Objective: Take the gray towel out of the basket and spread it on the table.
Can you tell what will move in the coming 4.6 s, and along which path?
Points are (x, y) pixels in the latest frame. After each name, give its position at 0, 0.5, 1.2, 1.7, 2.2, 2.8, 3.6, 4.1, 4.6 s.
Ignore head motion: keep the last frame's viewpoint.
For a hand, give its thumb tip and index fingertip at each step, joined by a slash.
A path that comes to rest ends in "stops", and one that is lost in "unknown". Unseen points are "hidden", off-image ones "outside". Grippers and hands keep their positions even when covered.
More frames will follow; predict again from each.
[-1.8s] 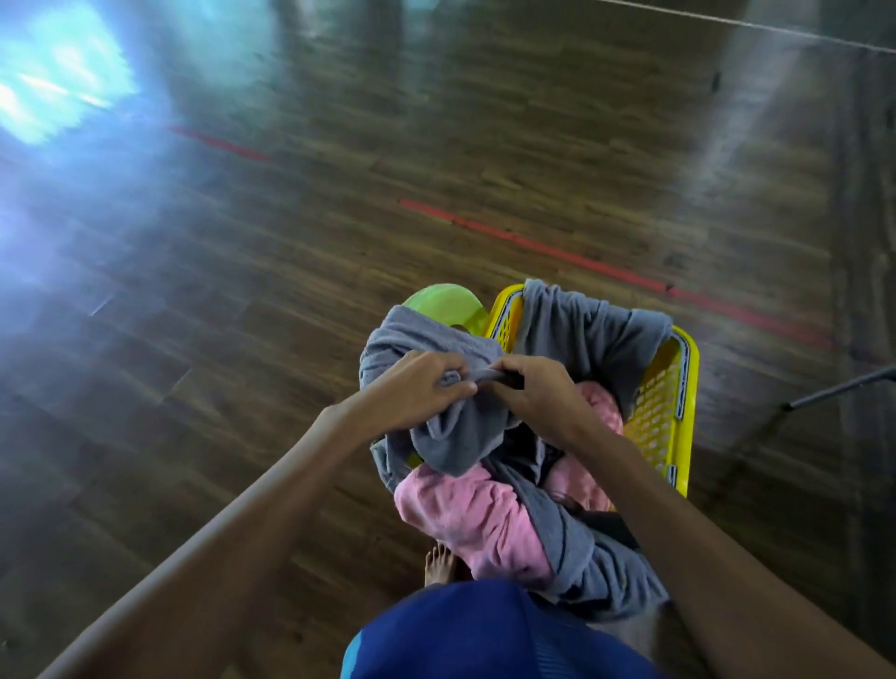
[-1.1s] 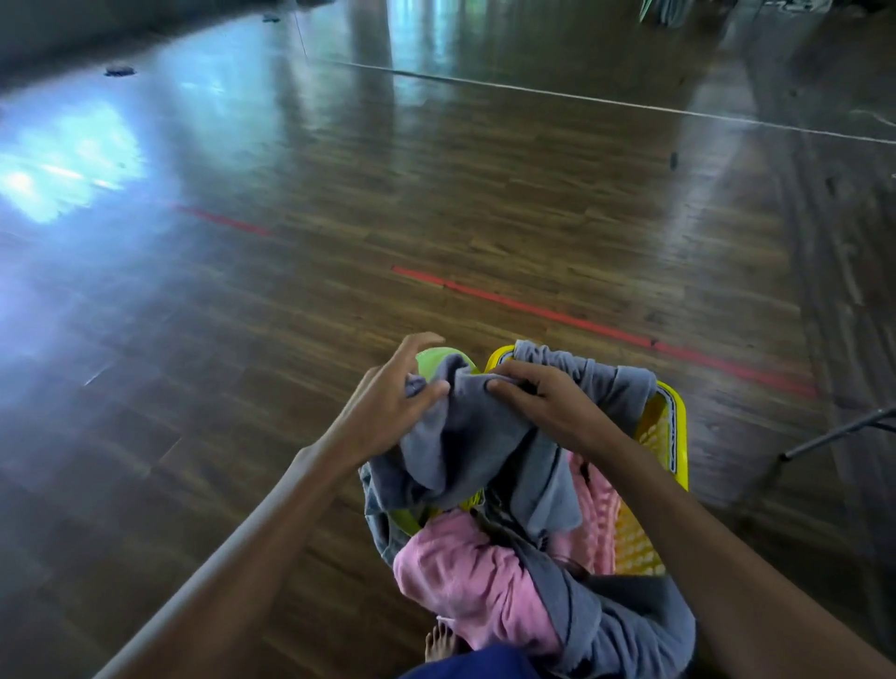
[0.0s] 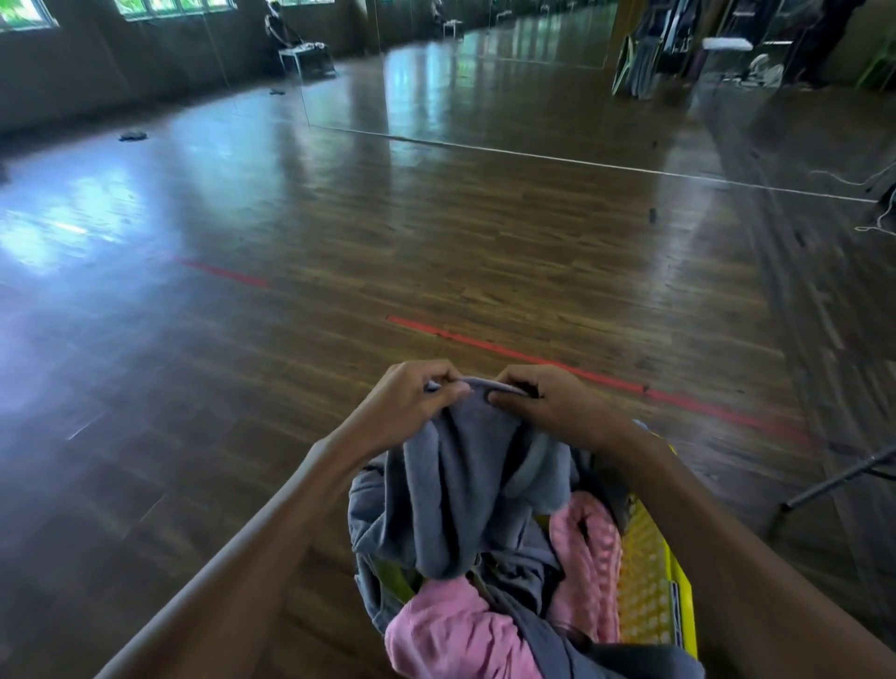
gray towel: (462, 483) (437, 443) (405, 468) outside hidden outside outside outside outside
left hand: (467, 385)/(467, 396) (442, 348)/(447, 324) (367, 347)/(358, 374) outside unknown
right hand: (488, 394)/(492, 405) (513, 375)/(490, 368) (409, 347)/(432, 367) (143, 610)/(180, 651) outside unknown

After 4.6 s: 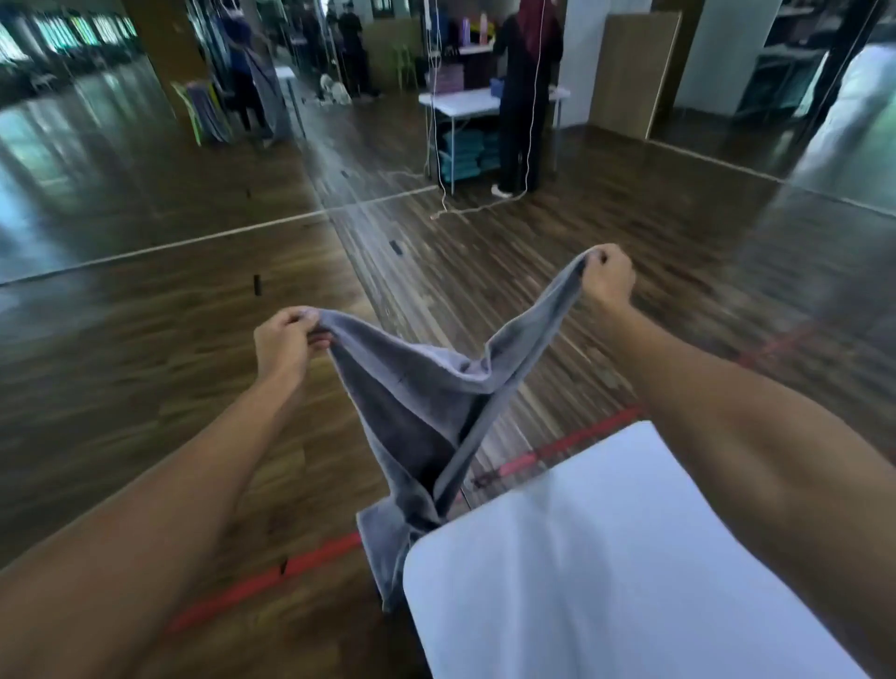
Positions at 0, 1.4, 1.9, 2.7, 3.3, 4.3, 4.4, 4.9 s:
gray towel: (434, 427) (540, 507) (541, 496) (599, 560) outside outside outside outside
left hand: (310, 320)/(320, 318) (486, 675)/(473, 665) (512, 659)/(509, 602) outside outside unknown
right hand: (599, 260)/(586, 259) (783, 543)/(803, 547) (716, 529)/(707, 505) outside outside outside outside outside

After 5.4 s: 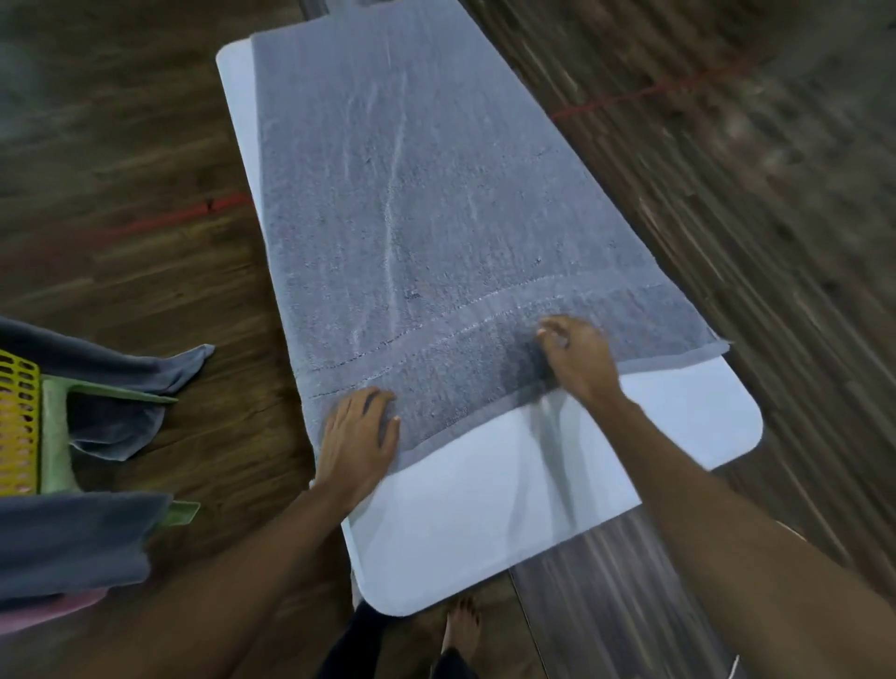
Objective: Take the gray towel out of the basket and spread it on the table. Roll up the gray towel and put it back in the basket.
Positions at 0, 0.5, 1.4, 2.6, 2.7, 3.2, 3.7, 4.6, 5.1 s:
gray towel: (441, 210) (441, 210) (441, 210) (447, 197) (446, 197) (428, 192) (423, 197) (460, 225) (452, 228)
left hand: (396, 415)/(393, 401) (199, 255)/(211, 262) (201, 59)/(212, 70) (250, 36)/(257, 42) (249, 34)/(256, 41) (205, 43)/(213, 50) (192, 46)/(201, 57) (246, 140)/(257, 142) (231, 140)/(235, 147)
right hand: (543, 332)/(540, 326) (277, 259)/(282, 262) (240, 99)/(243, 103) (258, 74)/(265, 78) (257, 74)/(264, 78) (205, 82)/(209, 82) (193, 89)/(199, 91) (260, 190)/(273, 190) (242, 209)/(246, 206)

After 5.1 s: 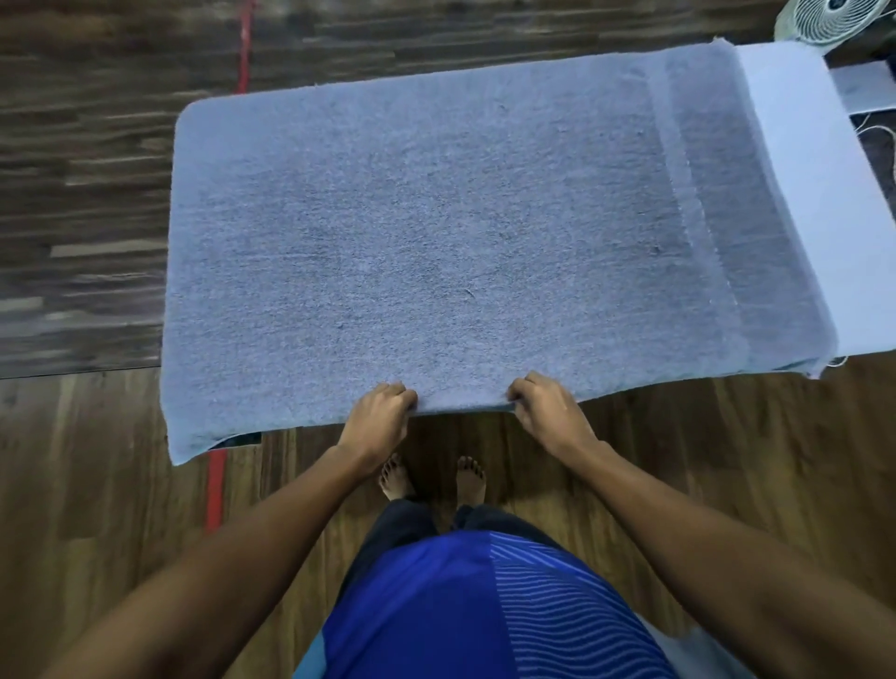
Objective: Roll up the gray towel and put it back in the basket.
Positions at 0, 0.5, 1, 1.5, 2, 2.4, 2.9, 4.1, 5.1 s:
gray towel: (469, 238) (490, 238) (495, 244) (549, 200) (549, 200) (549, 200) (549, 200) (549, 200) (405, 292)
left hand: (399, 409)/(408, 408) (436, 379)/(439, 364) (437, 389)/(440, 387) (564, 357)/(565, 357) (886, 500)/(887, 504) outside outside (881, 217)/(863, 216) (843, 301)/(825, 283)
right hand: (522, 403)/(512, 401) (594, 359)/(585, 341) (604, 383)/(594, 377) (671, 405)/(664, 398) outside outside outside (852, 91)/(845, 104) (745, 90)/(732, 92)

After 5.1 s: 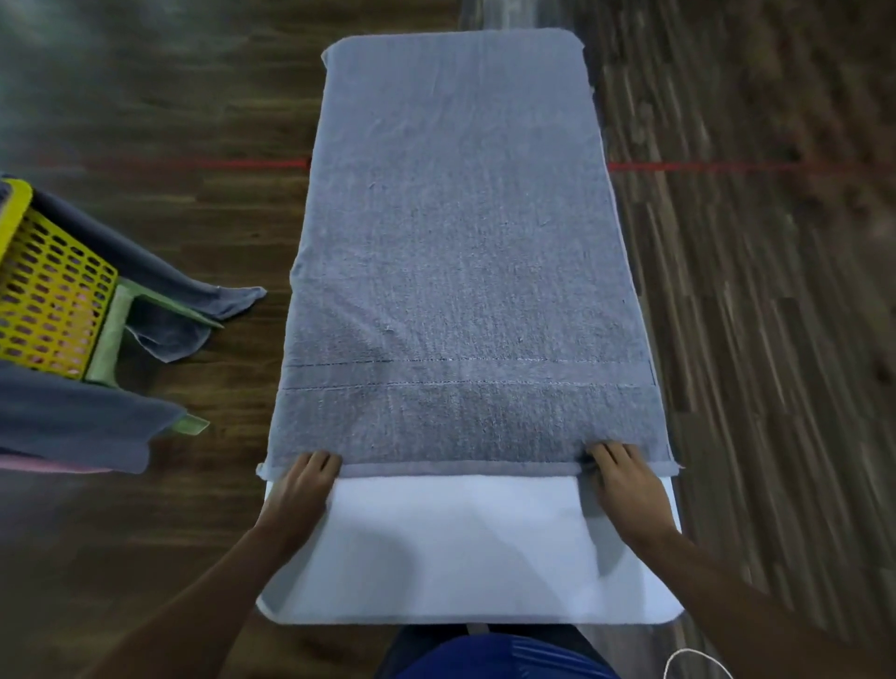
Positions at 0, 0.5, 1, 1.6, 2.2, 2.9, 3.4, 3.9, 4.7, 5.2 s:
gray towel: (462, 238) (465, 251) (464, 252) (467, 260) (468, 259) (466, 264) (466, 267) stops
left hand: (310, 499)/(330, 477) (320, 501)/(322, 505) (319, 466)/(320, 470) (273, 497)/(281, 484) (305, 489)/(313, 476) (311, 480)/(315, 483) (314, 479)/(320, 468) (322, 479)/(324, 478) (313, 483)/(316, 466) (311, 469)/(311, 465)
right hand: (607, 493)/(595, 465) (607, 493)/(604, 490) (604, 461)/(607, 457) (611, 500)/(614, 471) (612, 488)/(614, 469) (615, 471)/(613, 470) (612, 483)/(609, 467) (604, 476)/(607, 469) (601, 493)/(599, 480) (611, 461)/(611, 449)

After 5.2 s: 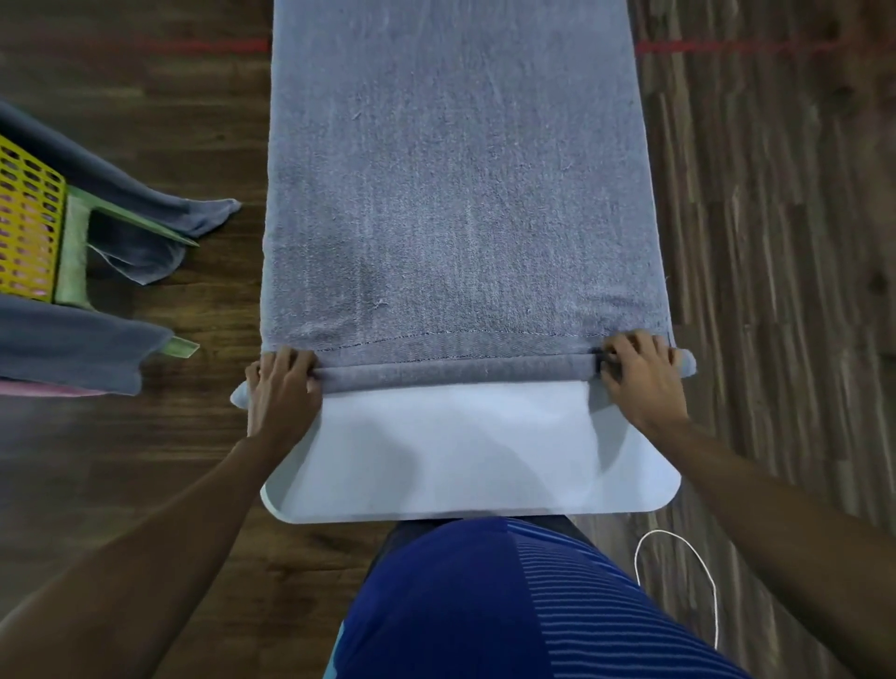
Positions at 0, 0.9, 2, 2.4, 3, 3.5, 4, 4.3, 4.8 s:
gray towel: (456, 175) (457, 179) (459, 166) (457, 162) (457, 148) (456, 140) (454, 151) stops
left hand: (307, 384)/(306, 380) (302, 388)/(305, 390) (302, 371)/(303, 370) (296, 386)/(295, 364) (292, 355)/(291, 368) (304, 375)/(310, 352) (307, 372)/(309, 371) (304, 370)/(303, 372) (311, 376)/(310, 385)
right hand: (613, 369)/(614, 357) (609, 370)/(610, 376) (618, 361)/(612, 352) (625, 375)/(628, 357) (621, 350)/(623, 353) (614, 375)/(612, 345) (614, 370)/(614, 367) (622, 371)/(615, 362) (612, 365)/(611, 360)

